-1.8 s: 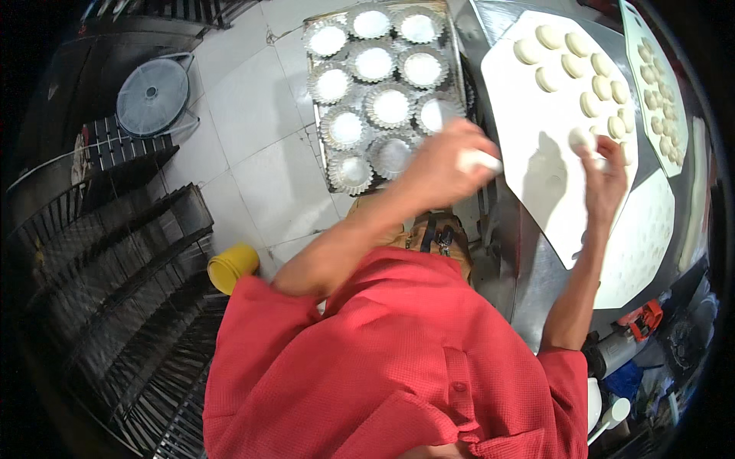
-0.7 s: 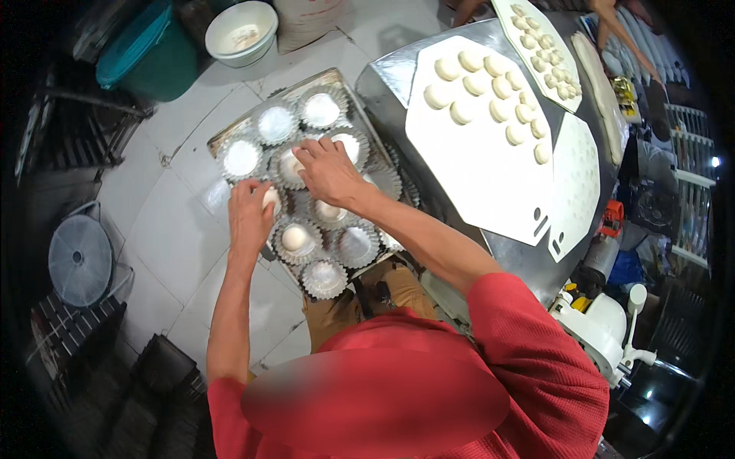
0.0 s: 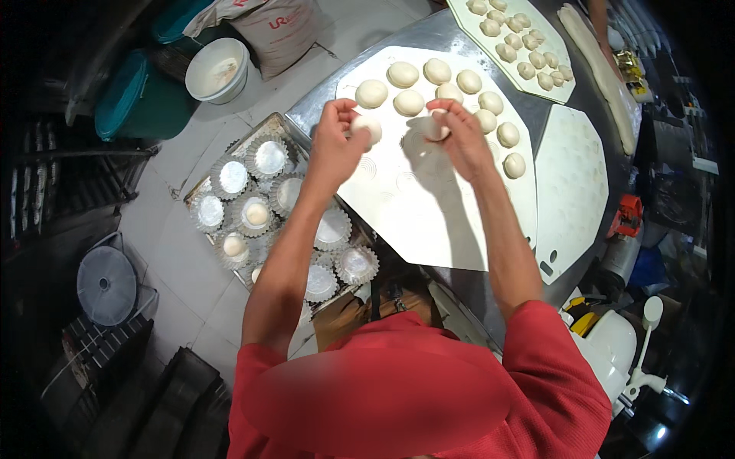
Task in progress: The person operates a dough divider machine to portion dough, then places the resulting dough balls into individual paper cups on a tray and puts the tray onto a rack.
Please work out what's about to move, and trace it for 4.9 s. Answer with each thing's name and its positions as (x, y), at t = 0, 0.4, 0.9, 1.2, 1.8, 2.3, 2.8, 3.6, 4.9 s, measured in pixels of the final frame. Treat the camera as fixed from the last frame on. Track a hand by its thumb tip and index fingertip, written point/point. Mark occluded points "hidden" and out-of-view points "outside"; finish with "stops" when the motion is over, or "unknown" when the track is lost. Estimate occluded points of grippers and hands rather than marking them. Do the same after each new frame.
dough ball: (365, 129) hidden hidden hidden hidden hidden (288, 190) stops
dough ball: (434, 127) (347, 144) (255, 174) (260, 152) (267, 156) stops
dough ball: (371, 94) (380, 87) (209, 212) (216, 201) (208, 205) stops
dough ball: (409, 102) (412, 98) (245, 179) (232, 175) stops
dough ball: (444, 125) (444, 125) (444, 125) (444, 125) (444, 125) (444, 125) (439, 118) (274, 274) (299, 293)
dough ball: (449, 94) (449, 94) (449, 94) (449, 94) (449, 94) (449, 94) (449, 94) (292, 257) (323, 260)
dough ball: (490, 103) (490, 103) (490, 103) (490, 103) (490, 103) (490, 103) (519, 106) (403, 247) hidden
dough ball: (483, 120) (483, 120) (483, 120) (483, 120) (483, 120) (483, 120) (483, 120) (374, 266) (331, 216)
left hand: (368, 124)/(359, 110) (385, 94)/(370, 87) (211, 213)/(202, 208) (217, 204)/(208, 194) (298, 189)/(296, 180) (351, 170)/(346, 151) (446, 118)/(436, 105) (297, 274)/(282, 256) (347, 306)/(323, 280)
right hand: (429, 114)/(425, 112) (413, 101)/(426, 98) (244, 183)/(245, 165) (252, 159)/(252, 143) (304, 169)/(299, 151) (508, 107)/(515, 99) (516, 94)/(512, 91) (380, 268)/(387, 248) (333, 256)/(329, 222)

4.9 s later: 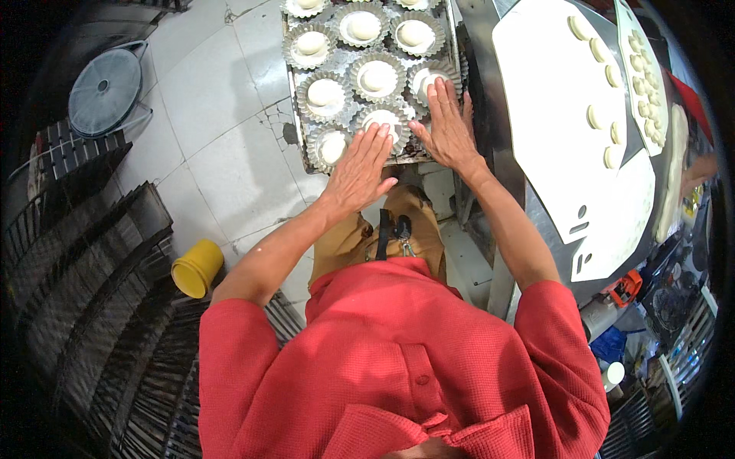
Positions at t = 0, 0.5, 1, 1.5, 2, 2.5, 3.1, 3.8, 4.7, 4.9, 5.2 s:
metal baking tray with fluted cups: (371, 55) (371, 55) (365, 61) (355, 57) (217, 28) (139, 10) outside outside hidden hidden hidden
left hand: (393, 180)/(390, 136) (346, 159)/(328, 132) (325, 144)/(299, 133) (296, 125)/(292, 138) (158, 119)/(171, 124) (106, 79)/(113, 82) (111, 47)/(119, 45) (129, 9)/(131, 6) outside (171, 39)/(179, 36) (164, 88)/(176, 80)
right hand: (412, 120)/(431, 86) (444, 118)/(456, 97) (466, 113)/(468, 115) (479, 121)/(454, 131) (353, 58)/(342, 65) outside outside outside (183, 39)/(194, 42) (182, 59)/(194, 62) (213, 154)/(221, 154)

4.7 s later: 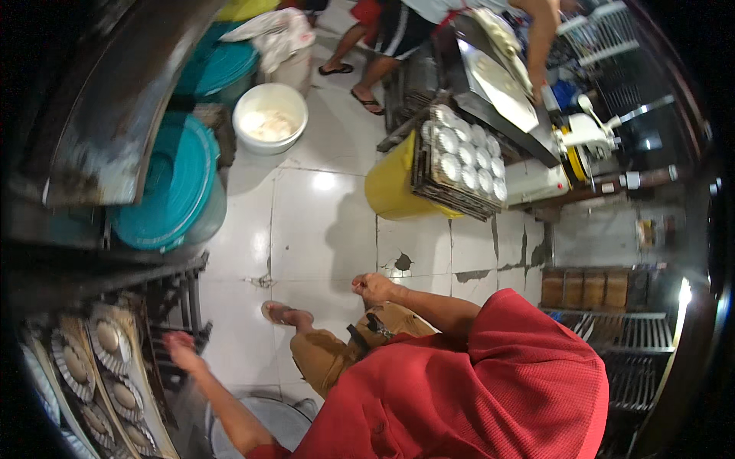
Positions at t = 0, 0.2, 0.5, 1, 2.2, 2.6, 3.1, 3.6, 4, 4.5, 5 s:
white octagonal cutting board: (503, 90) (503, 90) (503, 90) (503, 90) (484, 93) (468, 83) stops
dough ball: (528, 90) (528, 90) (528, 90) (528, 90) (528, 90) (528, 90) (522, 89) (537, 104) hidden hidden hidden
left hand: (175, 337)/(175, 328) (295, 331)/(290, 324) (387, 326)/(370, 322) (499, 256)/(490, 248) (485, 135)/(468, 138) (455, 96)/(445, 93) (488, 102)/(487, 89) (516, 107)/(517, 105) (511, 105)/(512, 102) stops
right hand: (356, 292)/(357, 287) (384, 294)/(383, 289) (458, 288)/(454, 287) (510, 223)/(506, 220) (515, 99)/(512, 91) (505, 107)/(502, 96) (497, 99)/(491, 89) (521, 111)/(522, 109) (521, 107)/(522, 105) (518, 102)/(519, 101) (518, 100)/(519, 100)

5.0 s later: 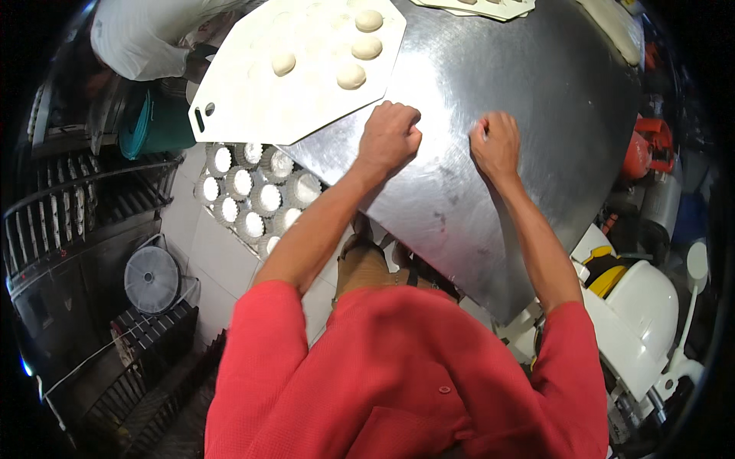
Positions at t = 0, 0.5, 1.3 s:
right hand: (480, 130)/(484, 132) (468, 147)/(472, 148) (458, 154)/(468, 151)

